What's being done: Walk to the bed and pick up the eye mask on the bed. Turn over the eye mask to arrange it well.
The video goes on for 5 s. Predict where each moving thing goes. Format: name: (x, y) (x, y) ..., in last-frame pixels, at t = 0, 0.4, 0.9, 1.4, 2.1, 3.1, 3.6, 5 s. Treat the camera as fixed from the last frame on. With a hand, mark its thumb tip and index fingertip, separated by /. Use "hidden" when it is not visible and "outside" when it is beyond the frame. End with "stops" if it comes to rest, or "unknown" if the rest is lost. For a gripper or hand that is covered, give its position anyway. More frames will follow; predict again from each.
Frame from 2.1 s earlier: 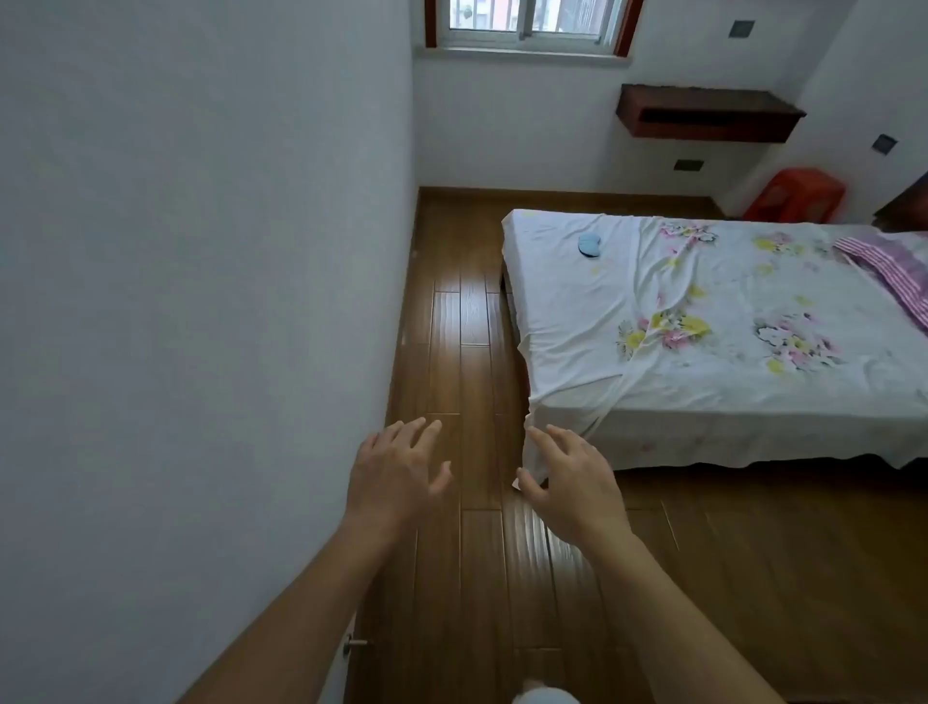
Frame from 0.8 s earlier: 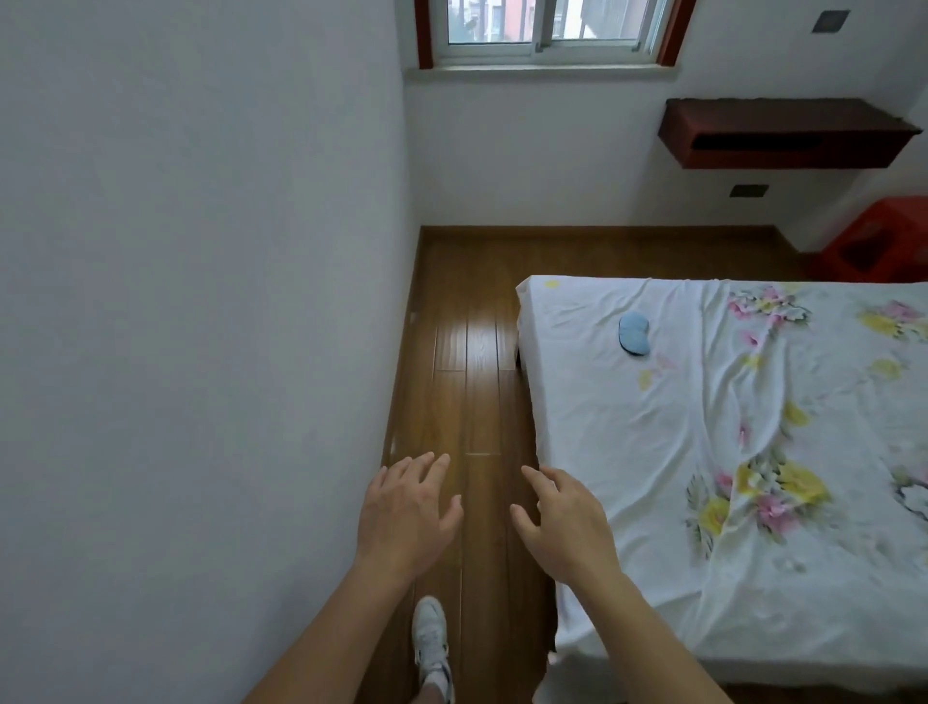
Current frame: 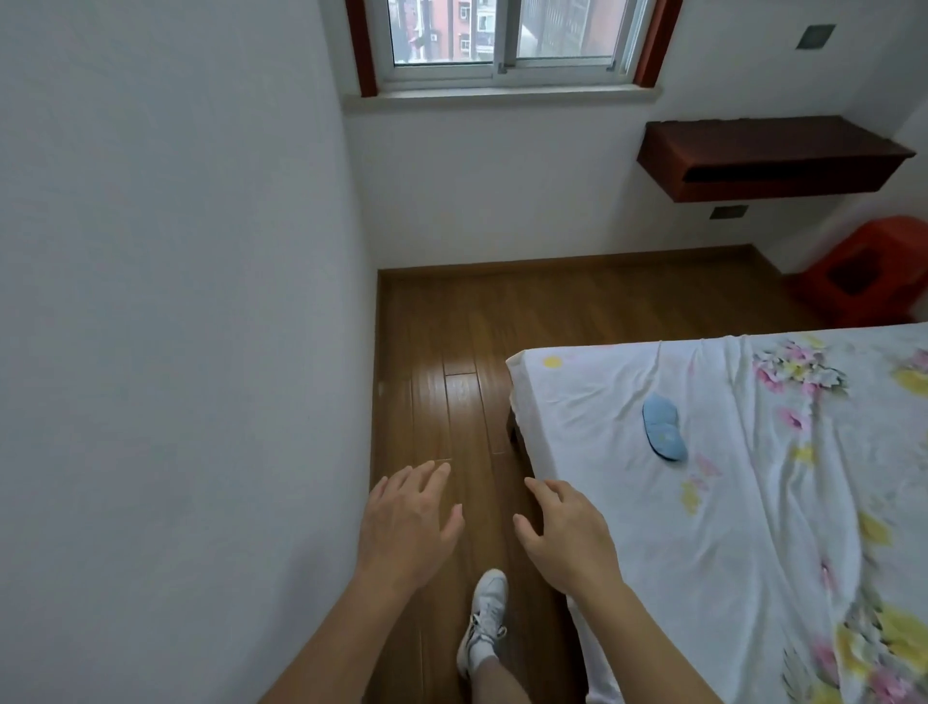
light blue eye mask with black backing: (663, 430) (663, 430) (663, 430) (663, 430) (663, 430) (666, 435) (672, 425) (735, 237)
left hand: (460, 504)/(446, 464) (480, 337)/(470, 314) (539, 277)/(537, 263) (606, 263)/(619, 257) (631, 356)/(655, 354) (658, 420)/(667, 425) (663, 418)/(662, 411) (746, 215)/(753, 241)
right hand: (517, 513)/(531, 475) (520, 351)/(529, 336) (563, 302)/(576, 295) (641, 296)/(662, 297) (663, 418)/(688, 416) (655, 454)/(676, 444) (681, 433)/(686, 442) (721, 236)/(728, 221)

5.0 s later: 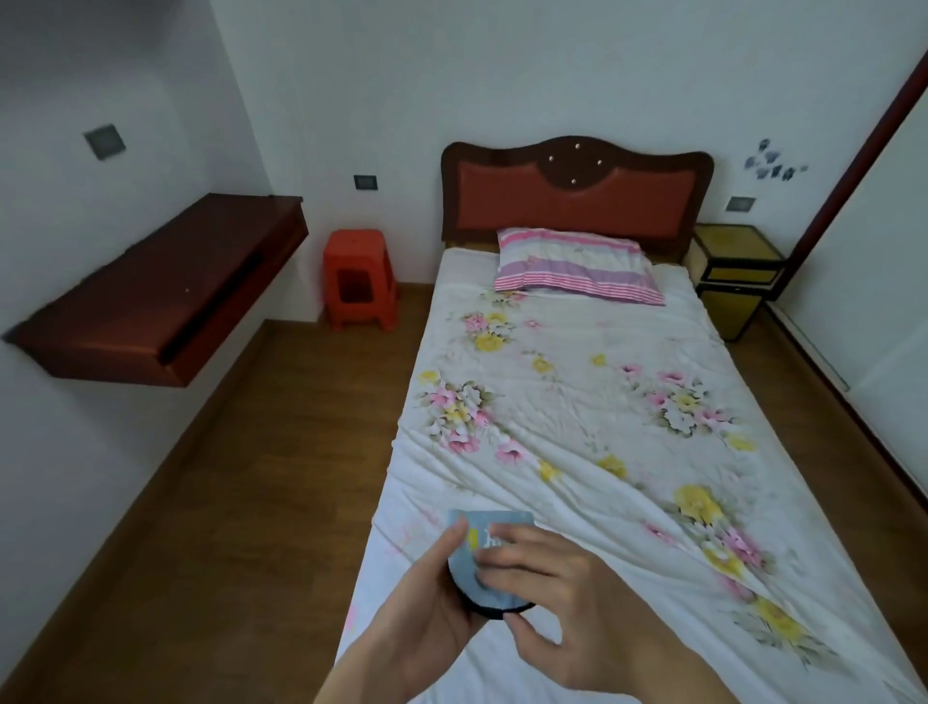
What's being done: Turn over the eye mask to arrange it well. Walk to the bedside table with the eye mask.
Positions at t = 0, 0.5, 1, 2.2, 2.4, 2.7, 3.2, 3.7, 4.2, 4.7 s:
light blue eye mask with black backing: (486, 559) (503, 548) (546, 591) outside outside hidden hidden hidden outside outside
left hand: (464, 526)/(505, 538) (510, 551)/(504, 536) (561, 598)/(548, 578) outside outside unknown
right hand: (504, 610)/(475, 573) (543, 539)/(539, 512) (590, 599)/(579, 583) outside outside unknown

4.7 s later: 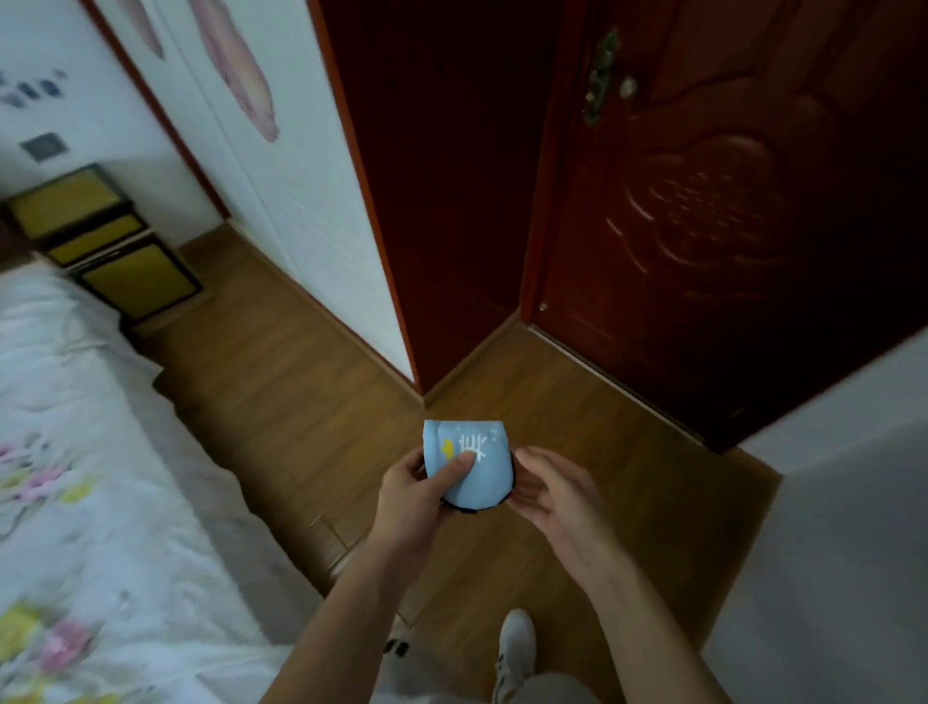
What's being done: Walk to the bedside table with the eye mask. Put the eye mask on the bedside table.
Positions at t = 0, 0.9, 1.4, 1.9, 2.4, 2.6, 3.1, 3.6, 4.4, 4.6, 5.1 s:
light blue eye mask with black backing: (470, 463) (114, 296) (9, 228) outside outside outside outside outside outside (7, 148) outside
left hand: (472, 461)/(463, 452) (172, 328)/(179, 338) (74, 267)/(84, 281) (51, 180)/(58, 195) (12, 149)/(20, 164) outside outside outside (15, 162)/(15, 170) (42, 189)/(38, 196) (52, 204)/(43, 192)
right hand: (516, 458)/(506, 452) (212, 319)/(210, 327) (115, 263)/(119, 272) (79, 176)/(85, 187) (45, 154)/(50, 164) (15, 140)/(18, 149) outside outside (37, 139)/(37, 138) (60, 169)/(62, 168) (77, 203)/(75, 192)

